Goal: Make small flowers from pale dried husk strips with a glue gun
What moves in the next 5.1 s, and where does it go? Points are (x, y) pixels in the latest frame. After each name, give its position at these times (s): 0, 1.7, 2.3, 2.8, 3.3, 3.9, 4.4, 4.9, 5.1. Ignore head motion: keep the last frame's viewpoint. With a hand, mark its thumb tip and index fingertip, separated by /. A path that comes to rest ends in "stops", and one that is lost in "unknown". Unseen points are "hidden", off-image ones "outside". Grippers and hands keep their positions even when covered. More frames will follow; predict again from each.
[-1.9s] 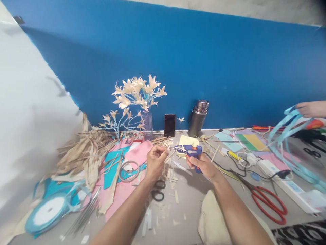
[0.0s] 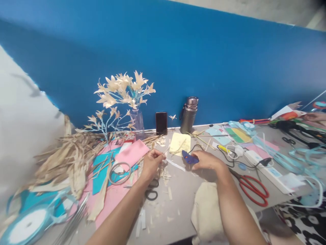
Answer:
blue hot glue gun: (189, 159) (187, 166) (187, 166) (187, 166) (187, 166) (187, 166) (187, 166) (185, 164) (185, 157)
long translucent glue stick: hidden hidden hidden (179, 138) (182, 150) (180, 150) (173, 154) (164, 150) (166, 157)
small pale husk piece: (165, 155) (177, 167) (174, 168) (176, 170) (173, 165) (165, 158) hidden hidden hidden
left hand: (165, 155)/(162, 157) (177, 169)/(174, 169) (173, 167)/(171, 167) (175, 172)/(175, 172) (173, 164)/(171, 165) (167, 157)/(164, 160) (173, 160)/(168, 161) (167, 154)/(162, 157) (169, 156)/(163, 158)
right hand: (194, 169)/(192, 162) (203, 131)/(202, 136) (167, 136)/(168, 132) (179, 140)/(177, 140) (180, 151)/(181, 149) (178, 152)/(180, 150) (174, 160)/(176, 159) (191, 174)/(189, 162) (189, 166)/(190, 159)

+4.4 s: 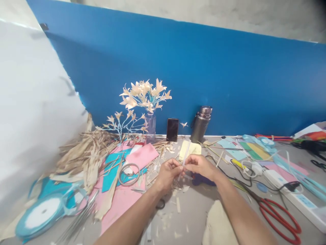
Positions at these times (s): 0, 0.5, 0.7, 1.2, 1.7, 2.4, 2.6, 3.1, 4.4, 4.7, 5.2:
blue hot glue gun: (200, 179) (195, 175) (196, 166) (204, 153) (203, 147) (190, 152) (188, 154) (191, 151) (188, 153) (197, 151) (203, 155)
long translucent glue stick: (185, 161) (175, 156) (178, 163) (185, 175) (187, 170) (179, 179) (177, 183) (180, 181) (178, 182) (192, 185) (241, 193)
left hand: (185, 167)/(179, 168) (178, 160)/(173, 162) (180, 162)/(174, 164) (189, 171)/(181, 171) (188, 169)/(182, 171) (188, 165)/(181, 168) (186, 164)/(179, 167) (187, 166)/(182, 169) (186, 167)/(181, 169) (183, 163)/(179, 166) (176, 157)/(173, 159)
right hand: (185, 168)/(187, 167) (202, 187)/(200, 173) (200, 176)/(201, 170) (201, 156)/(202, 153) (201, 155)/(203, 150) (191, 162)/(189, 154) (188, 162)/(189, 157) (191, 161)/(192, 155) (189, 163)/(190, 158) (194, 160)/(194, 152) (206, 167)/(196, 158)

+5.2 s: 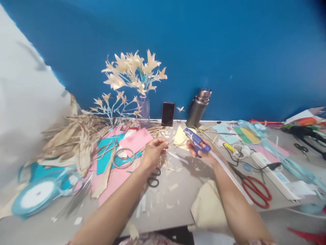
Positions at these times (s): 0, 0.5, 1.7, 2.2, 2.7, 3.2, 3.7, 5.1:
blue hot glue gun: (197, 140) (203, 143) (193, 154) (194, 146) (195, 139) (195, 139) (195, 139) (194, 146)
long translucent glue stick: (229, 175) (242, 167) (231, 183) (225, 182) (230, 162) (230, 162) (230, 161) (232, 166)
small pale husk piece: (167, 143) hidden (166, 145) (171, 147) (182, 153) (181, 152) (179, 152) (165, 143)
left hand: (170, 142)/(166, 144) (164, 159)/(164, 158) (166, 146)/(161, 147) (171, 148)/(165, 149) (179, 153)/(173, 153) (179, 153)/(173, 154) (178, 153)/(171, 154) (163, 145)/(158, 146)
right hand: (199, 153)/(190, 143) (209, 155)/(198, 149) (195, 168)/(187, 160) (191, 160)/(187, 149) (187, 150)/(187, 148) (186, 150)/(187, 150) (187, 149)/(186, 143) (186, 155)/(184, 156)

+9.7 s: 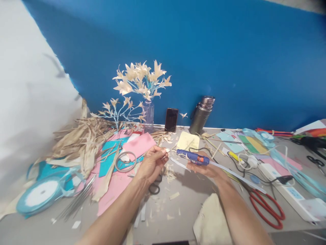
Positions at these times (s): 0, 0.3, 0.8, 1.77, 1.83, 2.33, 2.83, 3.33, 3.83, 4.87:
blue hot glue gun: (194, 157) (194, 158) (194, 157) (196, 157) (195, 158) (194, 156) (195, 150) (191, 164) (191, 165) (190, 170)
long translucent glue stick: (236, 177) (237, 178) (238, 177) (240, 178) (240, 178) (237, 176) (226, 179) (199, 188) (197, 192) (197, 192)
small pale husk piece: (169, 150) (168, 150) (169, 150) (169, 150) (169, 150) (169, 150) (168, 149) (169, 151) (174, 154) (180, 159)
left hand: (167, 151)/(161, 154) (167, 151)/(160, 154) (168, 152)/(161, 154) (168, 152)/(161, 154) (168, 152)/(161, 155) (168, 152)/(161, 155) (167, 152)/(160, 154) (169, 153)/(162, 154) (173, 156)/(167, 157) (180, 163)/(174, 160)
right hand: (187, 167)/(191, 167) (187, 166)/(193, 169) (187, 165)/(193, 167) (187, 165)/(194, 169) (187, 166)/(195, 169) (187, 164)/(193, 168) (192, 160)/(198, 159) (196, 172)/(196, 167) (179, 158)/(177, 158) unknown

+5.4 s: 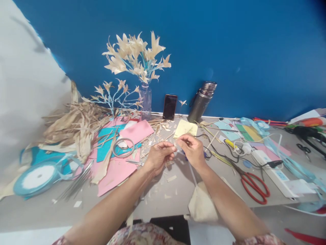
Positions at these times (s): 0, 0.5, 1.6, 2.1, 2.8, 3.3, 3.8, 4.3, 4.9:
left hand: (178, 148)/(173, 147) (177, 149)/(173, 148) (173, 146)/(174, 147) (172, 146)/(173, 147) (173, 149)/(176, 151) (174, 148)/(177, 152) (175, 147)/(176, 149) stops
right hand: (178, 140)/(178, 142) (177, 142)/(177, 144) (177, 146)/(177, 147) (179, 145)/(177, 146) (179, 146)/(180, 150) (178, 145)/(181, 151) (181, 142)/(179, 144) (178, 148)/(178, 148) (181, 146)/(180, 146)

